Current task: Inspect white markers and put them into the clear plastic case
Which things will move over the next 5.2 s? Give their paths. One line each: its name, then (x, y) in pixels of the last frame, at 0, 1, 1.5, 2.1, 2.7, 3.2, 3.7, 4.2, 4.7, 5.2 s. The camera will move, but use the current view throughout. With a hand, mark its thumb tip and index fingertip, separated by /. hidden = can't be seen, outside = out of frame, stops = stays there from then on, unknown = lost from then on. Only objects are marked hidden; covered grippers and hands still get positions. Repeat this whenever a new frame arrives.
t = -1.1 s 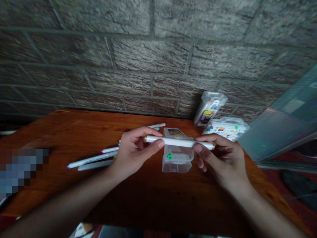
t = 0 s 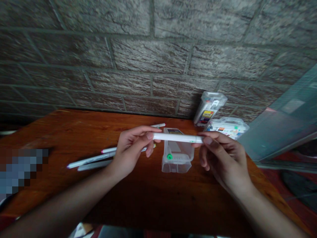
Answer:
left hand: (155, 134)/(160, 130) (152, 130)/(156, 126) (151, 129)/(156, 126) (150, 129)/(156, 126) (151, 127)/(157, 124) (162, 138)/(160, 136) (165, 143)/(158, 141) (162, 140)/(159, 138) (164, 141)/(157, 140) (164, 142)/(157, 141)
right hand: (204, 136)/(199, 136) (211, 133)/(200, 130) (213, 133)/(202, 131) (214, 133)/(202, 129) (211, 133)/(202, 129) (197, 141)/(199, 137) (193, 144)/(199, 141) stops

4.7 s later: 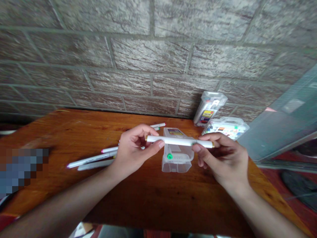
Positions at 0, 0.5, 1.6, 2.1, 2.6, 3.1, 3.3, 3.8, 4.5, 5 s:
white marker with ochre tips: (180, 141) (179, 141) (180, 137) (180, 136) stops
left hand: (164, 141)/(157, 140) (164, 142)/(157, 140) (160, 134)/(160, 132) (154, 130)/(160, 127) (152, 128)/(158, 126) (151, 128)/(158, 125) stops
right hand: (192, 145)/(198, 141) (194, 144)/(199, 140) (202, 139)/(199, 135) (209, 135)/(201, 132) (211, 134)/(202, 131) (212, 134)/(202, 131) stops

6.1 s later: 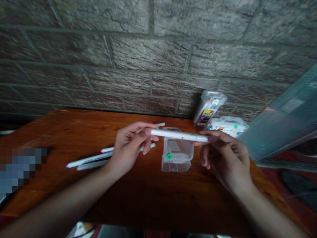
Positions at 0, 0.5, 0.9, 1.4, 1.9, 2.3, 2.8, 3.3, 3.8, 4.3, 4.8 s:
white marker with ochre tips: (179, 136) (179, 136) (180, 138) (180, 141) (180, 141) (180, 140) (180, 140) stops
left hand: (153, 128)/(157, 126) (153, 129)/(157, 127) (159, 135)/(158, 131) (164, 141)/(158, 138) (164, 139)/(163, 136) (162, 139)/(162, 134) (164, 140)/(163, 135) (163, 141)/(162, 136) (162, 139)/(162, 137) (164, 141)/(163, 137) (164, 142)/(162, 138)
right hand: (208, 134)/(200, 134) (205, 136)/(199, 134) (199, 140)/(199, 136) (194, 144)/(199, 141) (195, 141)/(194, 138) (198, 142)/(196, 136) (192, 146)/(194, 139) (195, 143)/(195, 138) (196, 142)/(195, 139) (196, 142)/(195, 137) (192, 145)/(193, 140)

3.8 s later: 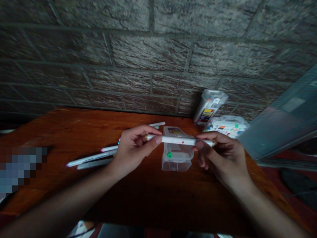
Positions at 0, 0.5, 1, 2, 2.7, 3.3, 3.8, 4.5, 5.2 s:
left hand: (162, 138)/(162, 136) (164, 140)/(163, 137) (165, 141)/(162, 137) (162, 141)/(162, 137) (163, 139)/(163, 137) (163, 139)/(163, 137) (164, 140)/(163, 136) (157, 132)/(162, 130) (162, 136)/(162, 134)
right hand: (196, 142)/(195, 138) (196, 142)/(195, 136) (193, 145)/(194, 139) (194, 143)/(194, 139) (196, 141)/(195, 138) (195, 143)/(195, 139) (197, 141)/(196, 138) (204, 135)/(197, 131) (198, 139)/(195, 135)

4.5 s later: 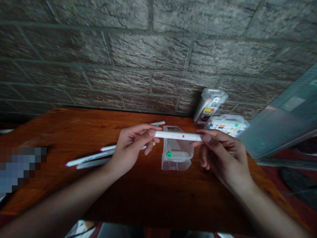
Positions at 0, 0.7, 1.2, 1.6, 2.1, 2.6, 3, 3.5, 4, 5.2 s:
left hand: (156, 131)/(162, 129) (162, 135)/(161, 134) (159, 133)/(160, 129) (154, 127)/(158, 125) (151, 125)/(156, 120) (150, 125)/(157, 120) (149, 124)/(156, 120) (147, 122)/(156, 120) (154, 130)/(158, 121) (163, 139)/(158, 135)
right hand: (204, 134)/(197, 130) (198, 139)/(195, 134) (200, 136)/(196, 132) (207, 131)/(203, 129) (210, 131)/(204, 128) (212, 130)/(204, 128) (211, 130)/(205, 129) (213, 130)/(205, 128) (211, 130)/(203, 129) (192, 142)/(201, 138)

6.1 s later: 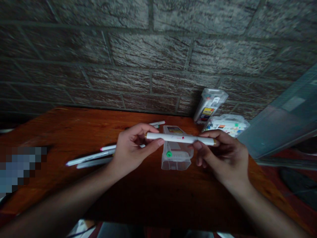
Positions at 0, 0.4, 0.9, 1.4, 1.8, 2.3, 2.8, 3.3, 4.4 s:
white marker with ochre tips: (181, 138) (181, 139) (181, 139) (181, 138) (180, 139) (180, 137) (180, 134) (179, 133) (178, 130)
left hand: (163, 139)/(159, 135) (163, 139)/(159, 134) (163, 139)/(159, 134) (160, 138)/(159, 134) (161, 139)/(158, 134) (163, 136)/(160, 132) (159, 132)/(160, 127) (155, 129)/(160, 124) (148, 125)/(156, 121)
right hand: (192, 142)/(199, 139) (196, 142)/(198, 139) (192, 144)/(198, 139) (192, 142)/(198, 140) (192, 144)/(197, 140) (193, 139)/(197, 138) (197, 136)/(198, 134) (203, 133)/(201, 131) (209, 132)/(200, 127)

